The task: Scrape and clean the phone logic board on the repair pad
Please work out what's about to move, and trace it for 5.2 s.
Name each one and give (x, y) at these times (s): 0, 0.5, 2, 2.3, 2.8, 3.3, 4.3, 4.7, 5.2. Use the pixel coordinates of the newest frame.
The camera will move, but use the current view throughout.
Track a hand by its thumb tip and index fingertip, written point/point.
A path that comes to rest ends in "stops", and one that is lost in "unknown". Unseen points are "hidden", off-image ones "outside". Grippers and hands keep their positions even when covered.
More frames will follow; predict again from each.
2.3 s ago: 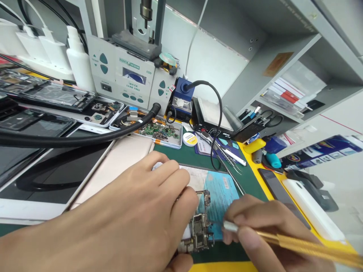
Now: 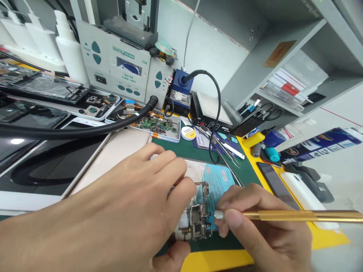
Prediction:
gold-handled precision knife: (284, 215) (284, 216) (278, 214) (273, 202) (274, 195) (274, 196) (257, 186) (260, 187) (262, 188)
left hand: (182, 234)/(177, 212) (183, 233)/(190, 201) unknown
right hand: (223, 210)/(229, 232) (221, 208)/(226, 228) (208, 221)/(217, 227) (209, 215)/(215, 223) (206, 214)/(214, 221) (205, 216)/(215, 224) (212, 200)/(217, 216) (211, 201)/(215, 218) (212, 204)/(217, 222)

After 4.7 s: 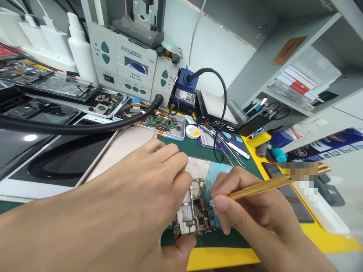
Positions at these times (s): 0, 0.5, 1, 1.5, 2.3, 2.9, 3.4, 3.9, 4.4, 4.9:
gold-handled precision knife: (267, 185) (268, 186) (280, 199) (283, 208) (282, 208) (282, 208) (279, 202) (265, 192) (264, 192) (267, 189)
left hand: (191, 232)/(183, 203) (193, 229)/(183, 202) (187, 227)/(191, 195) (178, 227)/(192, 189) (187, 226)/(190, 192) (188, 228)/(187, 197) (192, 227)/(186, 195) (192, 225)/(189, 194) (191, 224)/(188, 194) (189, 229)/(187, 199)
right hand: (216, 198)/(219, 215) (217, 200)/(222, 218) (223, 201)/(219, 197) (226, 212)/(226, 223) (226, 217)/(225, 222) (224, 217)/(224, 223) (207, 214)/(209, 206) (218, 207)/(216, 214) (216, 210)/(214, 212) (213, 207)/(212, 211)

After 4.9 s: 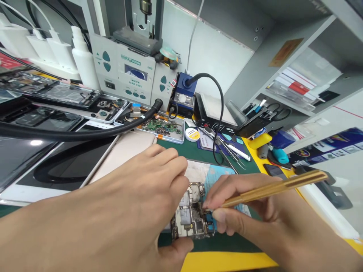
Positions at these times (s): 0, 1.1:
left hand: (188, 233)/(186, 203) (180, 231)/(188, 200)
right hand: (212, 211)/(210, 214) (218, 209)/(220, 217)

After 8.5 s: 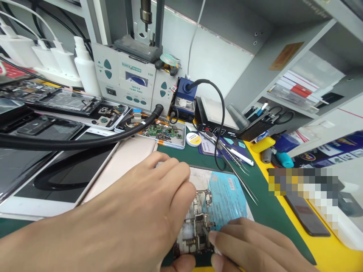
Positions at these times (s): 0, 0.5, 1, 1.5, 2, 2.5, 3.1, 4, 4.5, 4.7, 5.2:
gold-handled precision knife: hidden hidden (293, 252) (264, 200) (278, 182) (280, 181) (265, 194) (263, 190) stops
left hand: (177, 236)/(191, 207) (186, 242)/(192, 209) (187, 245)/(182, 215) (196, 263)/(187, 207) (178, 259)/(206, 231) (177, 260)/(211, 234) (186, 251)/(202, 214) (189, 178)/(184, 187) unknown

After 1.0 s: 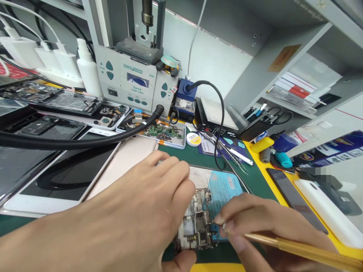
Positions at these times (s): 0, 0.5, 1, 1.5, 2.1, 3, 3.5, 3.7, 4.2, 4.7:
gold-handled precision knife: (289, 246) (262, 197) (276, 180) (278, 179) (263, 192) (262, 188) (261, 184) stops
left hand: (188, 242)/(183, 213) (197, 258)/(188, 205) (179, 255)/(207, 228) (178, 256)/(211, 231) (186, 247)/(203, 211) (190, 176)/(185, 185) unknown
right hand: (228, 229)/(226, 240) (224, 199)/(227, 209) (236, 180)/(237, 186) (238, 180)/(238, 187) (223, 209)/(229, 210) (223, 198)/(228, 206) (226, 191)/(224, 201) (225, 193)/(226, 202) (227, 199)/(230, 204) (228, 194)/(228, 198)

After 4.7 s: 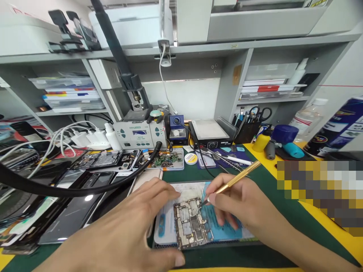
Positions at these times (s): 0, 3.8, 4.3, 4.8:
gold-handled precision knife: (231, 183) hidden hidden (231, 192)

